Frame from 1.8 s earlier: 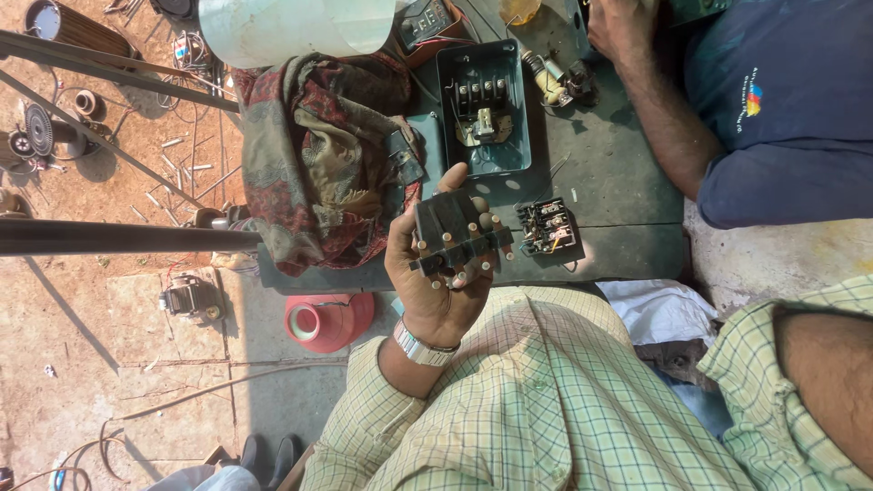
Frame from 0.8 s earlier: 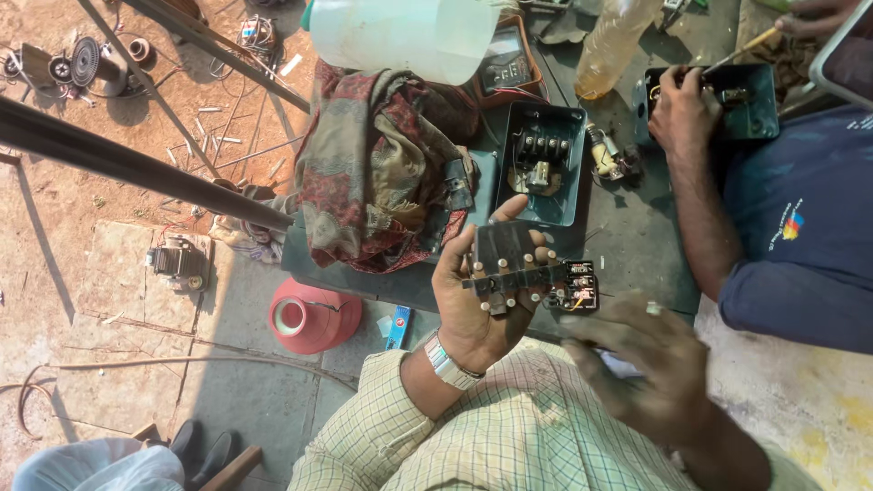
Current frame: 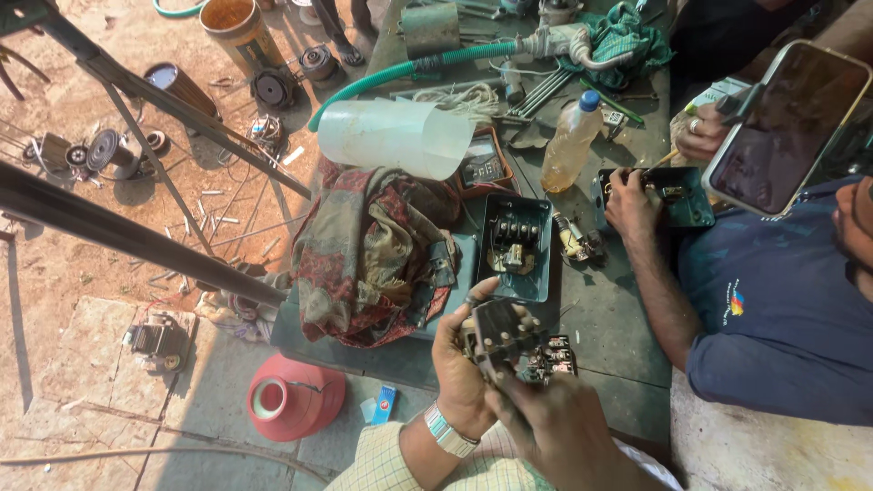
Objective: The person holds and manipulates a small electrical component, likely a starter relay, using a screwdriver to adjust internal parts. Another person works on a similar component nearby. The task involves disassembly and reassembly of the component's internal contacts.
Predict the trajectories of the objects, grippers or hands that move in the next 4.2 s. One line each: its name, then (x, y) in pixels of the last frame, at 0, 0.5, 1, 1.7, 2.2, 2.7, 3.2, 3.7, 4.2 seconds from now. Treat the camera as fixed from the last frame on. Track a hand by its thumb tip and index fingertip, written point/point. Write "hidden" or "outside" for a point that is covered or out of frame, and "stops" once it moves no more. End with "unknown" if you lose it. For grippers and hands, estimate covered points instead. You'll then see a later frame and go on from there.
left hand: (464, 305)/(498, 280) (462, 306)/(500, 280) (457, 304)/(491, 277) (457, 306)/(489, 277) (452, 306)/(486, 277) (459, 302)/(495, 268) (452, 297)/(491, 261) stops
right hand: (496, 391)/(493, 361) (485, 410)/(492, 352) (486, 411)/(495, 354) (486, 417)/(498, 358) (483, 417)/(489, 353) (494, 412)/(492, 352) (521, 377)/(523, 359) (519, 381)/(528, 355) (524, 369)/(521, 352)

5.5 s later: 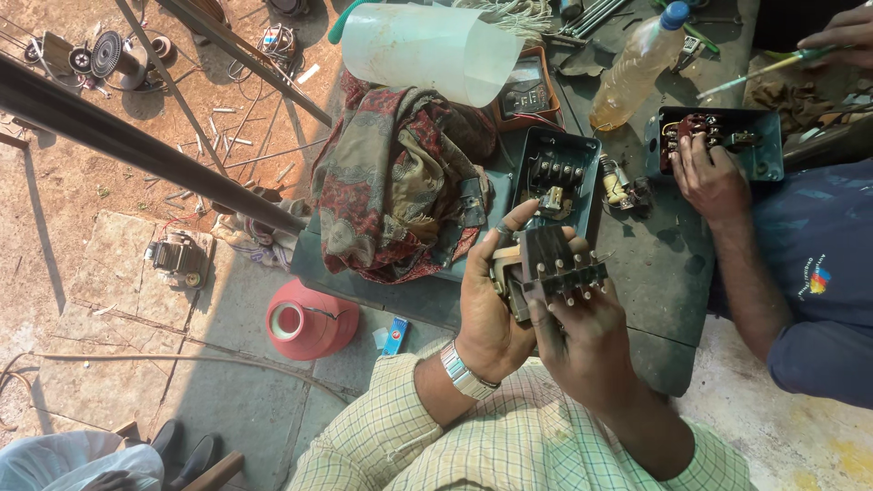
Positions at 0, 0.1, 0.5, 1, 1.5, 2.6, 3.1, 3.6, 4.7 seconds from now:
black contact carrier with metal core: (548, 269) (546, 271) (550, 275) (544, 284) (524, 287) (523, 286) (563, 342) (586, 246) (512, 264)
small dark sandpaper piece: hidden hidden hidden hidden hidden (622, 276) hidden hidden (693, 250)
left hand: (488, 231)/(535, 203) (487, 234)/(529, 205) (490, 240)/(528, 207) (494, 242)/(528, 209) (473, 236)/(505, 200) (497, 239)/(524, 230) (543, 278)/(570, 285) (507, 260)/(539, 276) (504, 227)/(539, 203)
right hand: (532, 300)/(528, 282) (531, 308)/(525, 288) (535, 321)/(526, 302) (515, 343)/(520, 312) (497, 350)/(508, 316) (619, 311)/(611, 290) (584, 373)/(576, 334) (585, 280)/(613, 234) (684, 267)/(687, 258)

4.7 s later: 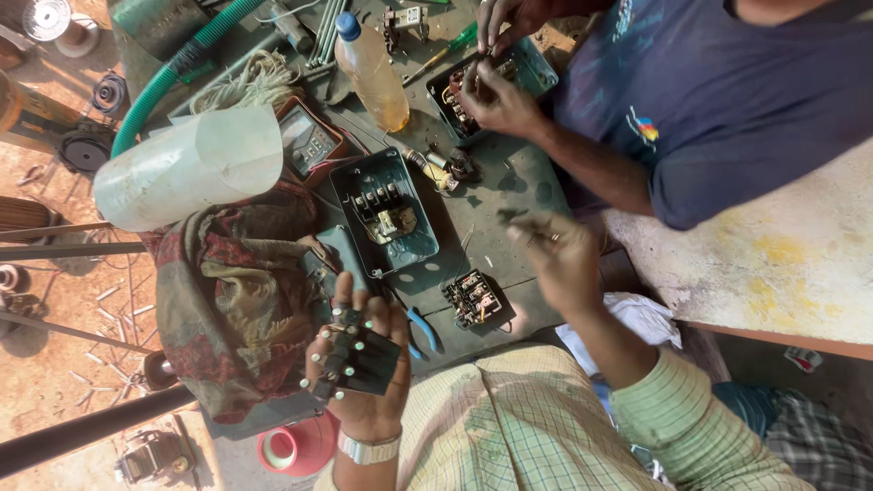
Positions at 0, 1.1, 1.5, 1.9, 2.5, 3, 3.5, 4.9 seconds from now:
black contact carrier with metal core: (355, 357) (437, 342) (399, 345) (383, 334) (392, 335) (388, 350) (415, 351) (422, 354)
left hand: (318, 336)/(347, 279) (395, 318)/(399, 260) (362, 329)/(378, 270) (352, 316)/(368, 262) (350, 314)/(374, 270) (345, 325)/(375, 275) (352, 327)/(386, 277) (352, 327)/(384, 267)
right hand: (512, 237)/(510, 228) (481, 393)/(479, 377) (456, 380)/(420, 359) (451, 374)/(414, 348) (453, 380)/(421, 358) (456, 390)/(420, 361) (454, 393)/(429, 376) (451, 393)/(428, 373)

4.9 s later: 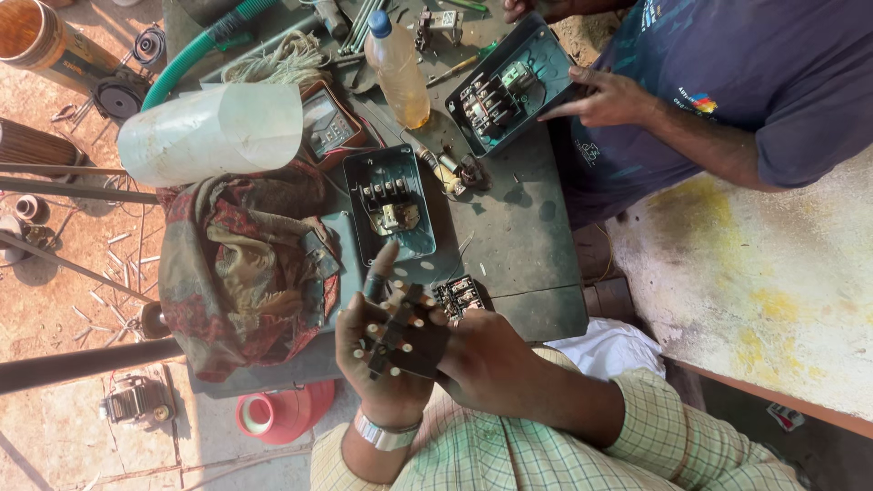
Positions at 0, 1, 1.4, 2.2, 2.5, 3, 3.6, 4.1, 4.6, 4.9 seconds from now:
black contact carrier with metal core: (405, 338) (380, 343) (405, 353) (402, 354) (407, 352) (394, 349) (397, 346) (390, 333) (362, 330) (358, 321)
left hand: (343, 301)/(384, 251) (327, 308)/(365, 251) (334, 308)/(377, 262) (331, 319)/(370, 263) (337, 318)/(375, 272) (336, 317)/(374, 257) (335, 315)/(376, 255) (344, 305)/(382, 253) (331, 309)/(363, 258) (323, 305)/(355, 255)
right hand: (428, 380)/(409, 358) (429, 383)/(399, 356) (429, 384)/(408, 362) (432, 384)/(414, 365) (433, 385)/(420, 367) (434, 382)/(409, 360) (435, 380)/(410, 358) (434, 378)/(409, 356) (465, 333)/(446, 316) (488, 214)/(481, 199)

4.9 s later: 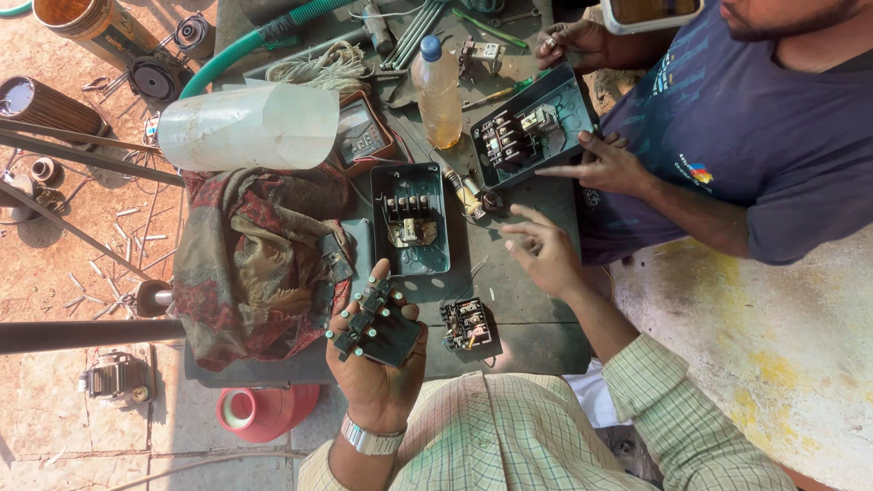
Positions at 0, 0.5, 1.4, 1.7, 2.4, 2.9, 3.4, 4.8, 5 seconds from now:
black contact carrier with metal core: (377, 326) (370, 324) (404, 331) (401, 337) (384, 343) (411, 369) (426, 374) (400, 343) (395, 323)
left hand: (347, 305)/(383, 262) (337, 302)/(375, 259) (354, 311)/(386, 263) (356, 311)/(390, 264) (340, 311)/(381, 264) (349, 311)/(400, 264) (354, 313)/(398, 286) (349, 316)/(385, 257) (355, 303)/(391, 259)
right hand: (508, 245)/(503, 230) (487, 201)/(491, 202) (427, 378)/(407, 357) (433, 388)/(416, 365) (429, 399)/(405, 370) (434, 399)/(419, 375) (432, 403)/(426, 381) (427, 383)/(408, 366) (440, 375)/(421, 357)

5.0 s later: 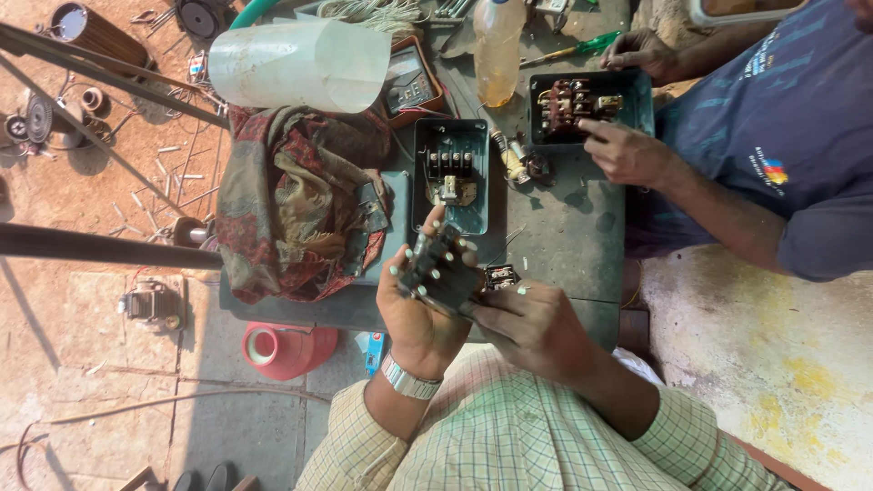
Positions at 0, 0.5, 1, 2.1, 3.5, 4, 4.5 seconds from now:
black contact carrier with metal core: (439, 271) (513, 345) (562, 302) (580, 272) (487, 193) (468, 216) (468, 216)
teal starter box with coil: (450, 176) (450, 176) (450, 176) (450, 176) (409, 256) (404, 271) (461, 294)
black relay block with terminals: (501, 278) (501, 278) (501, 278) (501, 278) (501, 278) (510, 289) (533, 220)
small dark sandpaper piece: (472, 306) (603, 278) hidden hidden hidden hidden hidden
left hand: (402, 247)/(440, 206) (469, 287)/(534, 240) (584, 296)/(592, 252) (475, 263)/(457, 256) (418, 344)/(414, 275) (400, 360)/(411, 298) (414, 358)/(480, 325)
right hand: (479, 329)/(462, 308) (612, 295)/(607, 281) (598, 319)/(568, 304) (599, 269)/(591, 258) (488, 201)/(496, 177) (517, 327)/(508, 262) (524, 250)/(551, 195)

